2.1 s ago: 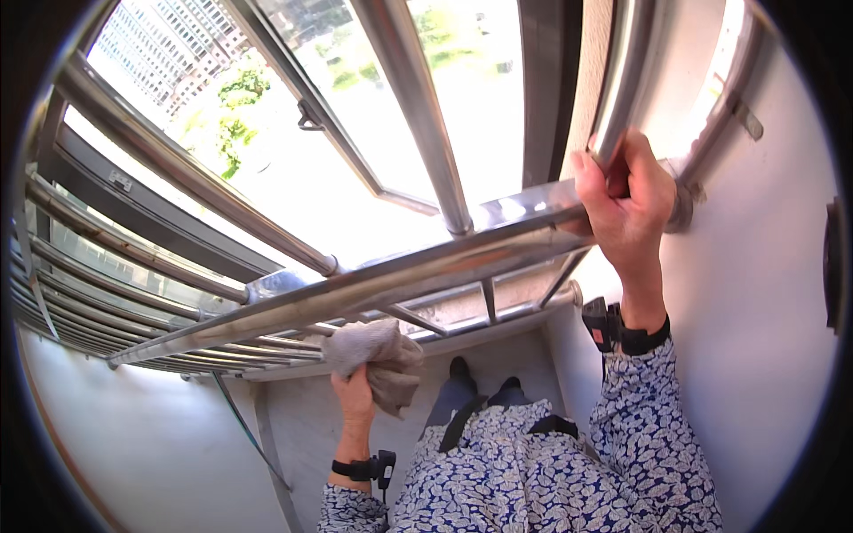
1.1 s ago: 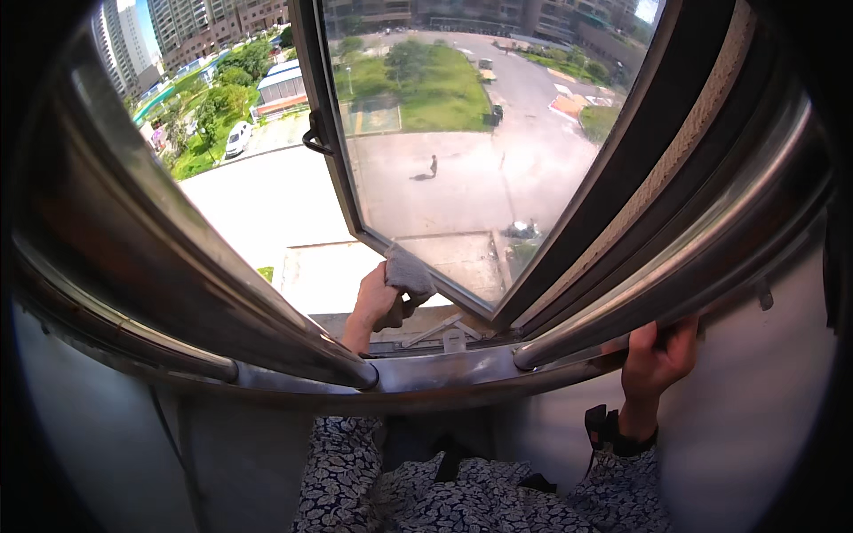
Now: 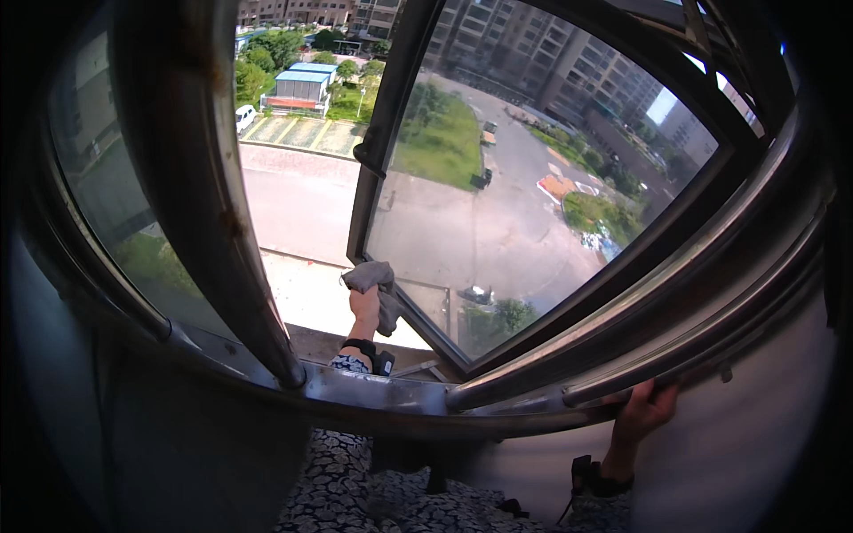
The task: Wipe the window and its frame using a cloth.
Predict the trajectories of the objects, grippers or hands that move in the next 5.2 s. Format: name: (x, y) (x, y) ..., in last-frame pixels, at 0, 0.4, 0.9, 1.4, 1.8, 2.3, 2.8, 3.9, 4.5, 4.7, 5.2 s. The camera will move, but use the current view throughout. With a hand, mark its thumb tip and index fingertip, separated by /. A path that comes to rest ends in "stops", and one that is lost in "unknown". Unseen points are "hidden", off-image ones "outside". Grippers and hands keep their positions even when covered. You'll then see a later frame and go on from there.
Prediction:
grey cleaning cloth: (375, 284) (359, 271) (386, 244) (375, 158) (369, 248) (387, 113) (384, 146) (488, 299) (377, 209) (383, 230) (383, 286)
left hand: (375, 283)/(366, 276) (358, 266)/(345, 263) (411, 251)/(396, 232) (386, 191)/(371, 183) (389, 243)/(380, 249) (408, 130)/(392, 115) (392, 160)/(375, 167) (479, 325)/(484, 301) (388, 229)/(375, 211) (379, 241)/(368, 231) (368, 267)/(360, 261)
right hand: (648, 380)/(661, 358) (645, 407)/(658, 385) (635, 409)/(647, 388) (662, 409)/(676, 378) (688, 380)/(699, 352) (685, 397)/(701, 365) (693, 383)/(700, 357) (647, 406)/(657, 381) (653, 415)/(664, 394) (660, 413)/(673, 388) (664, 414)/(675, 386)

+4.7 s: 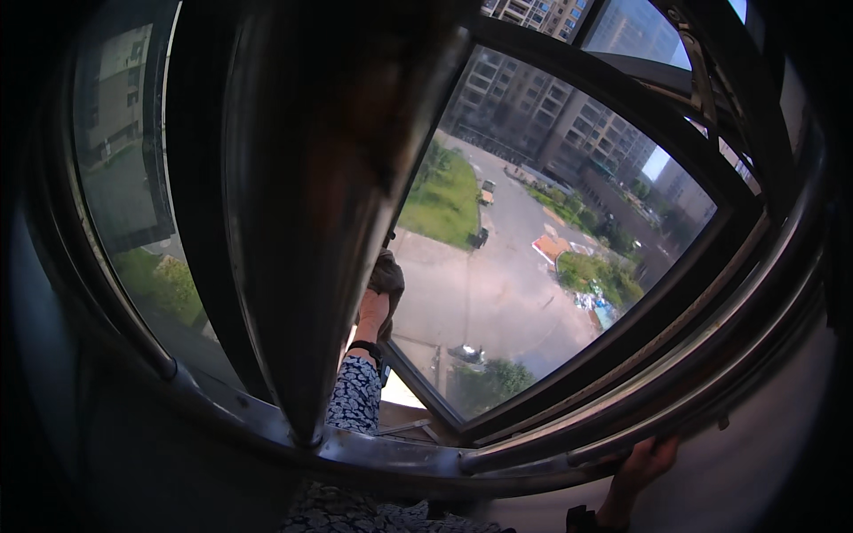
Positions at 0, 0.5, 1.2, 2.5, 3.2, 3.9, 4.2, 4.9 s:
grey cleaning cloth: (388, 277) (383, 330) (350, 294) (422, 328) (437, 326) (512, 350) (492, 367) (429, 397)
left hand: (383, 287)/(373, 277) (370, 311)/(363, 305) (360, 295)/(353, 300) (433, 343)/(424, 335) (445, 337)/(442, 324) (510, 362)/(521, 353) (491, 376)/(498, 372) (446, 377)/(449, 370)
right hand: (649, 437)/(661, 415) (653, 436)/(663, 413) (647, 431)/(660, 405) (637, 403)/(646, 397) (640, 406)/(649, 398) (630, 400)/(651, 383) (628, 403)/(656, 380) outside

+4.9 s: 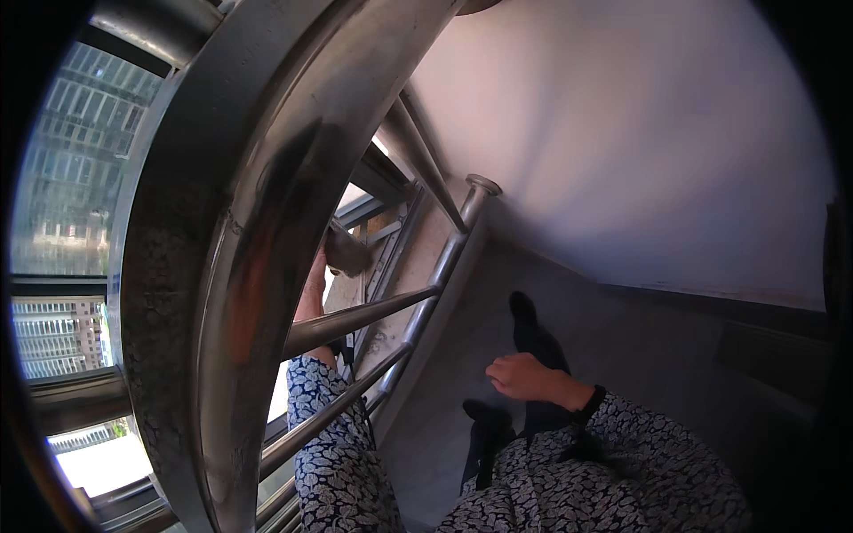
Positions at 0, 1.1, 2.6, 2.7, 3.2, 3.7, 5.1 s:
grey cleaning cloth: (346, 251) (296, 270) (381, 218) (379, 220) (378, 218) (344, 243) (278, 283)
left hand: (324, 226)/(319, 218) (285, 272)/(278, 276) (391, 231)/(382, 216) (387, 233)/(380, 218) (383, 234)/(378, 217) (342, 252)/(331, 232) (264, 288)/(261, 284)
right hand: (496, 379)/(497, 374) (533, 355)/(535, 350) (516, 357)/(519, 353) (519, 356)/(522, 352) (521, 353)/(523, 349) (516, 336)/(517, 332) (489, 373)/(490, 372)

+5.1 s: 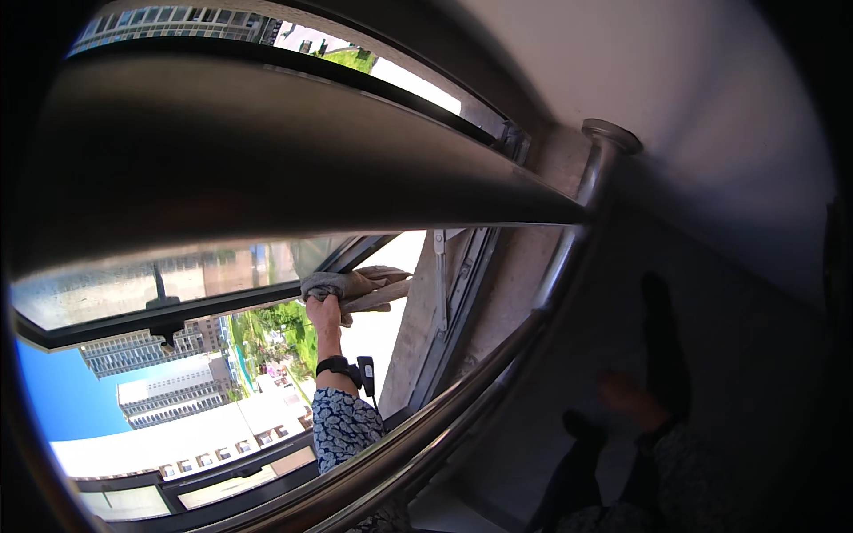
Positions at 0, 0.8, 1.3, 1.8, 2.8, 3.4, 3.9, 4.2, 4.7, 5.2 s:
grey cleaning cloth: (349, 286) (405, 248) (346, 280) (262, 315) (237, 327) (299, 303) (372, 279) (346, 298) (337, 300) (369, 289)
left hand: (331, 295)/(330, 289) (408, 251)/(396, 230) (331, 293)/(321, 278) (265, 310)/(261, 318) (206, 332)/(217, 340) (277, 299)/(281, 301) (336, 289)/(339, 285) (317, 294)/(318, 287) (311, 298)/(315, 293) (338, 276)/(341, 266)
right hand: (604, 396)/(605, 392) (610, 396)/(612, 394) (607, 385)/(607, 380) (584, 381)/(582, 372) (605, 374)/(600, 357) (596, 382)/(596, 377) (603, 381)/(603, 380) (600, 377)/(599, 371) (604, 376)/(600, 365) (601, 378)/(603, 375)

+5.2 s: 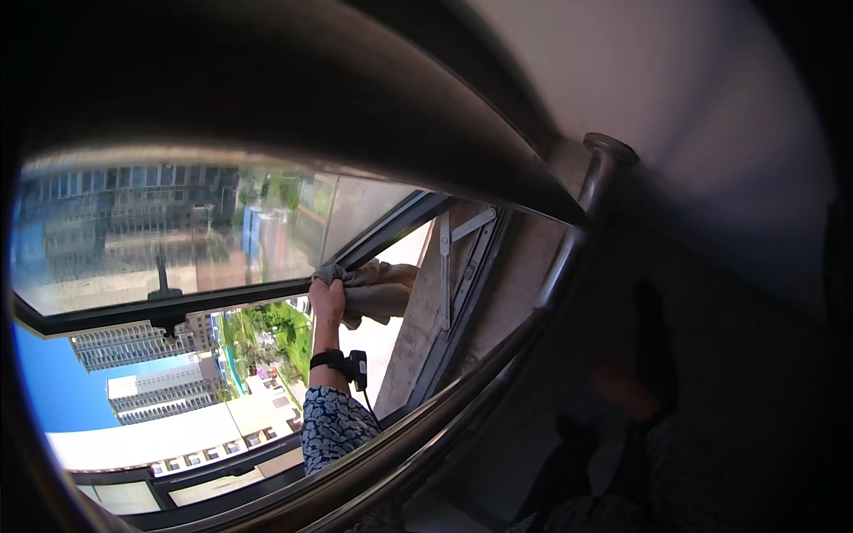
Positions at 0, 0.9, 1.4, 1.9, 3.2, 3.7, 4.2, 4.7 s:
grey cleaning cloth: (369, 289) (371, 273) (410, 238) (331, 192) (450, 262) (311, 240) (201, 72) (147, 170)
left hand: (339, 275)/(342, 266) (355, 279)/(348, 264) (395, 233)/(399, 220) (271, 216)/(221, 208) (362, 248)/(383, 202) (269, 331)/(290, 285) (291, 442)/(301, 406) (330, 458)/(343, 427)
right hand: (593, 380)/(595, 378) (598, 372)/(597, 362) (619, 377)/(619, 367) (623, 375)/(628, 367) (460, 336)/(468, 189) (415, 262)/(399, 205) (229, 117)/(211, 16) (458, 240)/(441, 186)

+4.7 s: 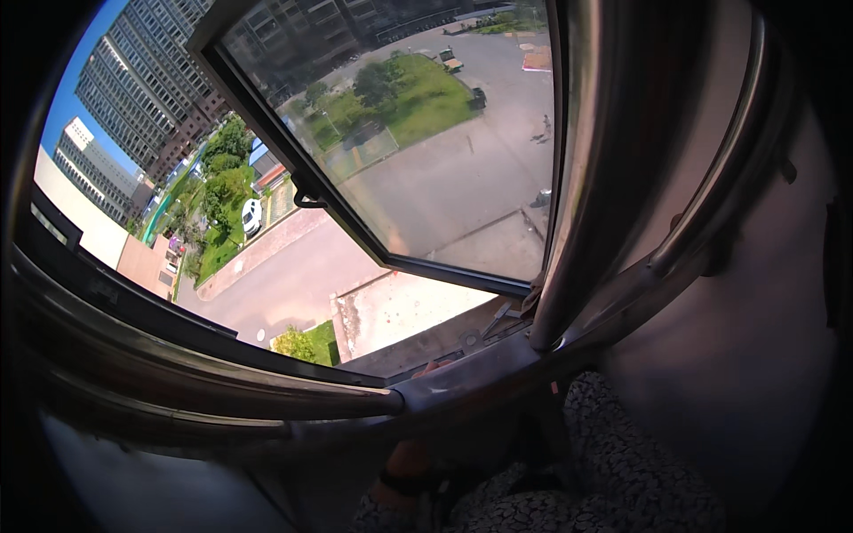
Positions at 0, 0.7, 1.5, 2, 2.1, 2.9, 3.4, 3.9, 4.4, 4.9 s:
grey cleaning cloth: (550, 199) (483, 200) (451, 237) (440, 263) (438, 268) (417, 315) (403, 268) (415, 250) (361, 190) (339, 182)
left hand: (447, 368)/(458, 357) (455, 340)/(465, 329) (452, 401)/(462, 392) (458, 394)/(467, 386) (454, 383)/(463, 374) (436, 326)/(439, 317) (403, 273)/(389, 261) (410, 241)/(390, 231) (378, 196)/(347, 183) (369, 179)/(335, 163)
right hand: (541, 317)/(555, 293) (497, 207)/(512, 172) (477, 243)/(454, 229) (498, 284)/(481, 273) (504, 293)/(488, 279) (485, 341)/(473, 306) (545, 367)/(540, 343) (553, 338)/(554, 337) (545, 353)/(546, 343) (554, 366)/(557, 352)

